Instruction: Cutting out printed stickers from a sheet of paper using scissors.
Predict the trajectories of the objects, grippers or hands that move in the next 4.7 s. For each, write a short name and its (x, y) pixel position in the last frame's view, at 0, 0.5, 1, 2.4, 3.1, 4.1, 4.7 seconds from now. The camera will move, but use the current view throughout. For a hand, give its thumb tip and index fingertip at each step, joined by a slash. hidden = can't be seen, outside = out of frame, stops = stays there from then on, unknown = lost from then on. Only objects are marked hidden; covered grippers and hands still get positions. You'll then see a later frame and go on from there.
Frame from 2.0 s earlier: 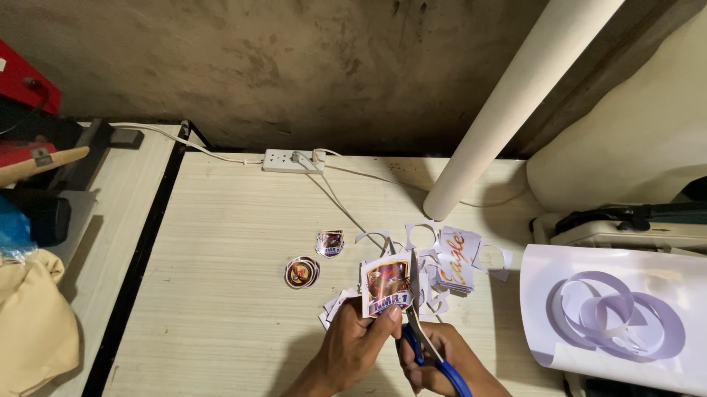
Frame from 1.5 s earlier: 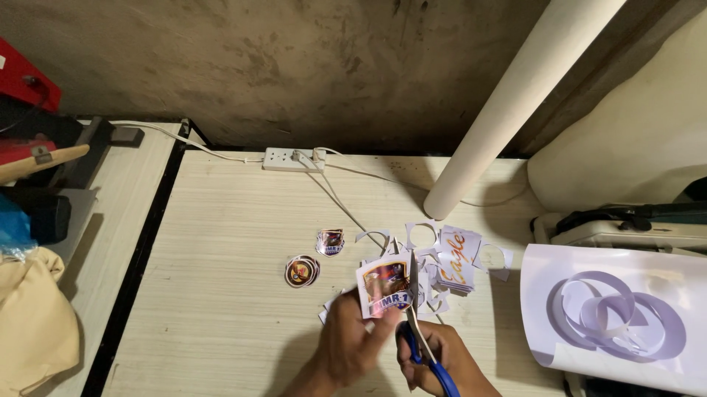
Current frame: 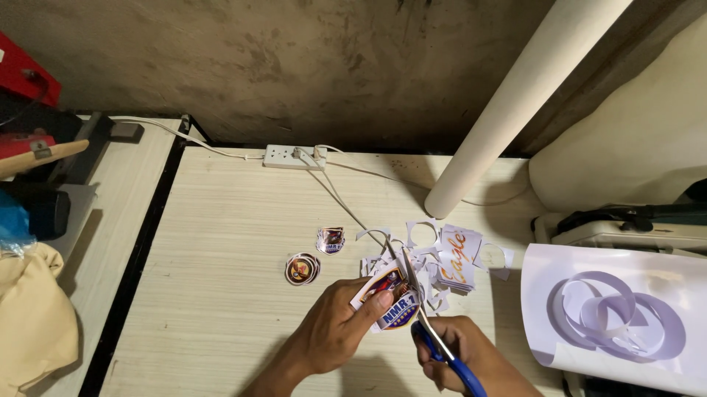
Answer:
blue-handled scissors: (426, 323) (429, 311) (418, 298) (415, 303) (426, 303) (414, 299) (423, 306)
printed NMR-1 sticker: (391, 297) (384, 288) (382, 278) (391, 281) (385, 285) (377, 269) (375, 252)
left hand: (389, 291)/(401, 295) (382, 281)/(381, 300) (380, 273)/(392, 273) (387, 278)/(405, 291) (384, 280)/(398, 270) (389, 287)/(394, 275) (365, 266)/(365, 269)
right hand: (425, 367)/(433, 361) (442, 359)/(439, 346) (420, 341)/(416, 330) (404, 338)/(400, 333) (430, 342)/(429, 333) (411, 333)/(411, 329) (425, 345)/(427, 338)

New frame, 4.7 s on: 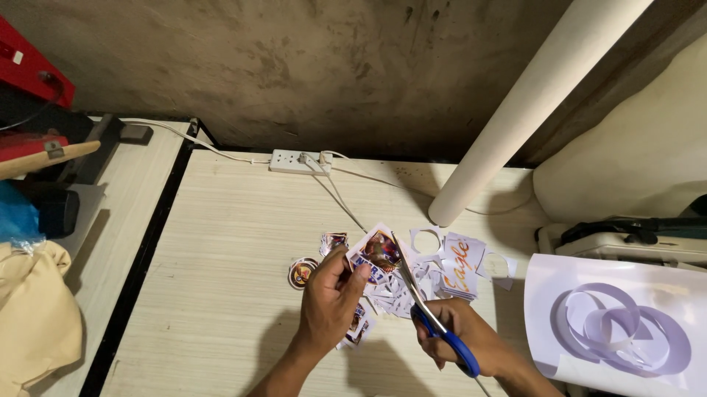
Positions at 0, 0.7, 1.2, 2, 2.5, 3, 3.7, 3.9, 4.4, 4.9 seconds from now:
printed NMR-1 sticker: (378, 254) (389, 255) (394, 256) (394, 259) (386, 263) (390, 271) (389, 271) (388, 272) (382, 265) (389, 277)
left hand: (368, 267)/(368, 270) (369, 248)/(353, 268) (370, 246)/(353, 269) (376, 255)/(358, 274) (383, 279)/(390, 262) (397, 288)/(402, 304) (393, 285)/(401, 298) (394, 285)/(402, 299) (367, 266)/(382, 261) (374, 272)/(369, 288)
right hand: (426, 348)/(428, 341) (429, 358)/(435, 349) (429, 364)/(436, 354) (428, 363)/(426, 353) (424, 353)/(426, 347) (404, 344)/(407, 338) (399, 336)/(405, 339) (400, 336)/(407, 340) (402, 342)/(410, 346) (404, 344)/(404, 337)

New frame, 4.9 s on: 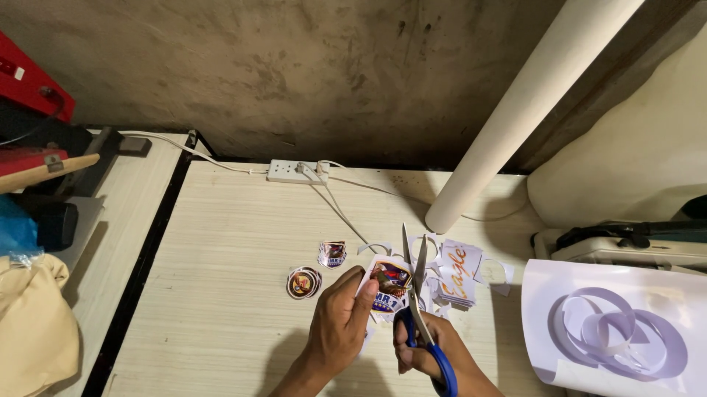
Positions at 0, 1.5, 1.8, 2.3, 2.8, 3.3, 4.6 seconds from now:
blue-handled scissors: (418, 315) (432, 320) (435, 319) (428, 319) (408, 319) (409, 317) (416, 319)
left hand: (372, 280)/(368, 296) (371, 271)/(362, 299) (370, 270)/(366, 301) (364, 272)/(386, 263) (376, 275)/(391, 288) (378, 278)/(392, 297) (384, 292)/(401, 307)
right hand: (404, 353)/(404, 345) (441, 366)/(444, 357) (443, 363)/(448, 357) (430, 363)/(433, 355) (396, 354)/(397, 347) (399, 352)/(404, 348) (411, 356)/(410, 348)

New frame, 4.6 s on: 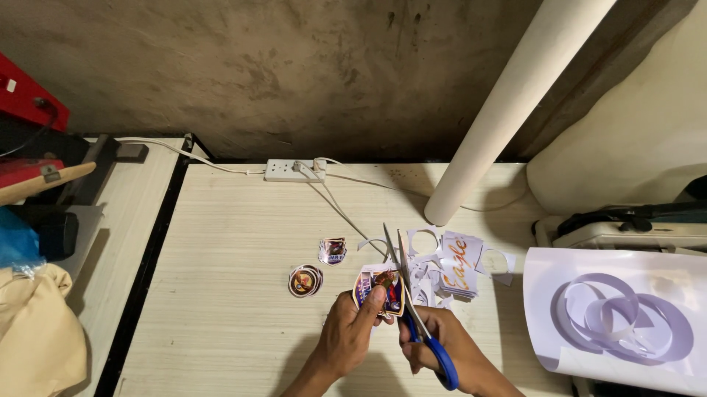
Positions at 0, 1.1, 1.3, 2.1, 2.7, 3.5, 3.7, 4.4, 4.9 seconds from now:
blue-handled scissors: (413, 313) (428, 323) (429, 324) (428, 325) (424, 324) (427, 322) (430, 323) (443, 323) (446, 323)
left hand: (379, 288)/(397, 303) (373, 273)/(382, 287) (375, 274)/(384, 286) (386, 284)/(396, 289) (389, 288)/(401, 293) (384, 284)/(394, 293) (385, 283)/(391, 295) (387, 289)/(378, 298) (387, 286)/(381, 299)
right hand: (409, 351)/(408, 343) (441, 374)/(440, 357) (442, 374)/(442, 359) (431, 369)/(429, 357) (414, 365)/(418, 355) (428, 361)/(431, 354) (437, 365)/(440, 355) (465, 373)/(468, 357) (475, 375)/(471, 358)

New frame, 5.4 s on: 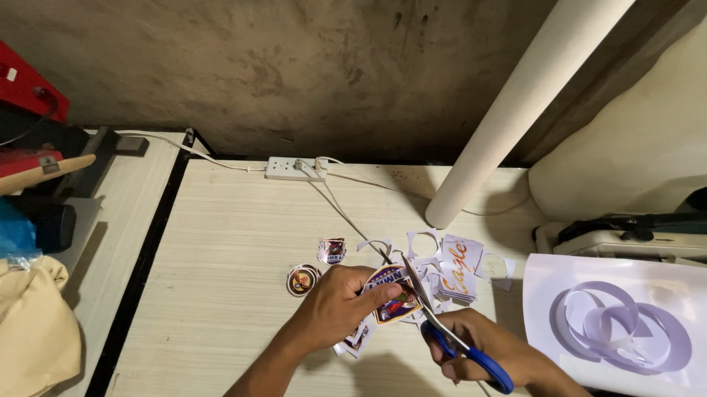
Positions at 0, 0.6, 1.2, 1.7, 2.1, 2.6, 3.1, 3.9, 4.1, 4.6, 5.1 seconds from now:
printed NMR-1 sticker: (392, 294) (395, 295) (397, 294) (395, 296) (405, 308) (416, 311) (423, 311) (406, 310) (406, 308) (399, 279) (394, 285)
left hand: (398, 286)/(382, 308) (401, 286)/(400, 305) (403, 286)/(399, 305) (402, 284)/(391, 296) (402, 283)/(393, 298) (408, 290)/(401, 306) (411, 295)/(412, 310) (402, 286)/(393, 298) (402, 283)/(387, 299) (394, 283)/(408, 290) (390, 281)/(397, 291)
right hand: (443, 378)/(443, 360) (442, 370)/(443, 364) (440, 370)/(443, 363) (432, 368)/(439, 364) (430, 370)/(427, 359) (418, 369)/(420, 359) (408, 367)/(412, 356) (434, 370)/(441, 366) (434, 367)/(442, 364) (412, 344)/(420, 345) (411, 348)/(413, 338)

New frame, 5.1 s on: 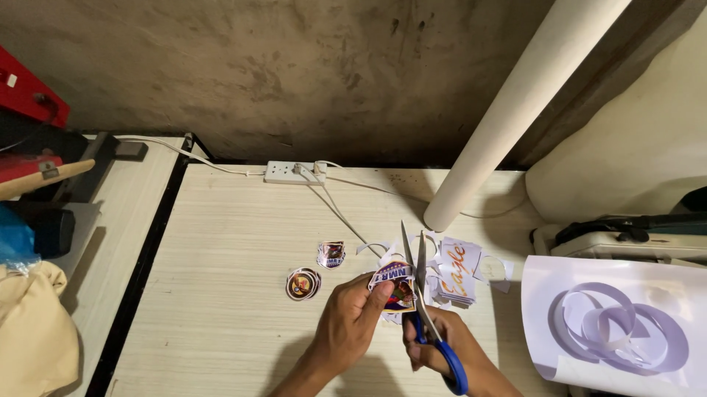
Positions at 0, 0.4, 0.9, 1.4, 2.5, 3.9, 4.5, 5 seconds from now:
blue-handled scissors: (425, 315) (430, 320) (441, 323) (436, 320) (436, 287) (413, 296) (402, 325) (401, 323)
printed NMR-1 sticker: (393, 287) (386, 294) (383, 296) (390, 295) (411, 267) (370, 301) (330, 244) (330, 241)
left hand: (389, 282)/(397, 292) (384, 283)/(371, 306) (385, 285)/(368, 309) (388, 289)/(372, 314) (406, 266)/(412, 276) (357, 297)/(365, 306) (326, 245)/(321, 244) (333, 336)/(315, 313)
right hand: (411, 349)/(413, 339) (431, 362)/(432, 352) (449, 372)/(453, 356) (443, 375)/(443, 359) (420, 320)/(421, 317) (388, 303)/(393, 298) (389, 342)/(393, 332) (403, 345)/(415, 316)

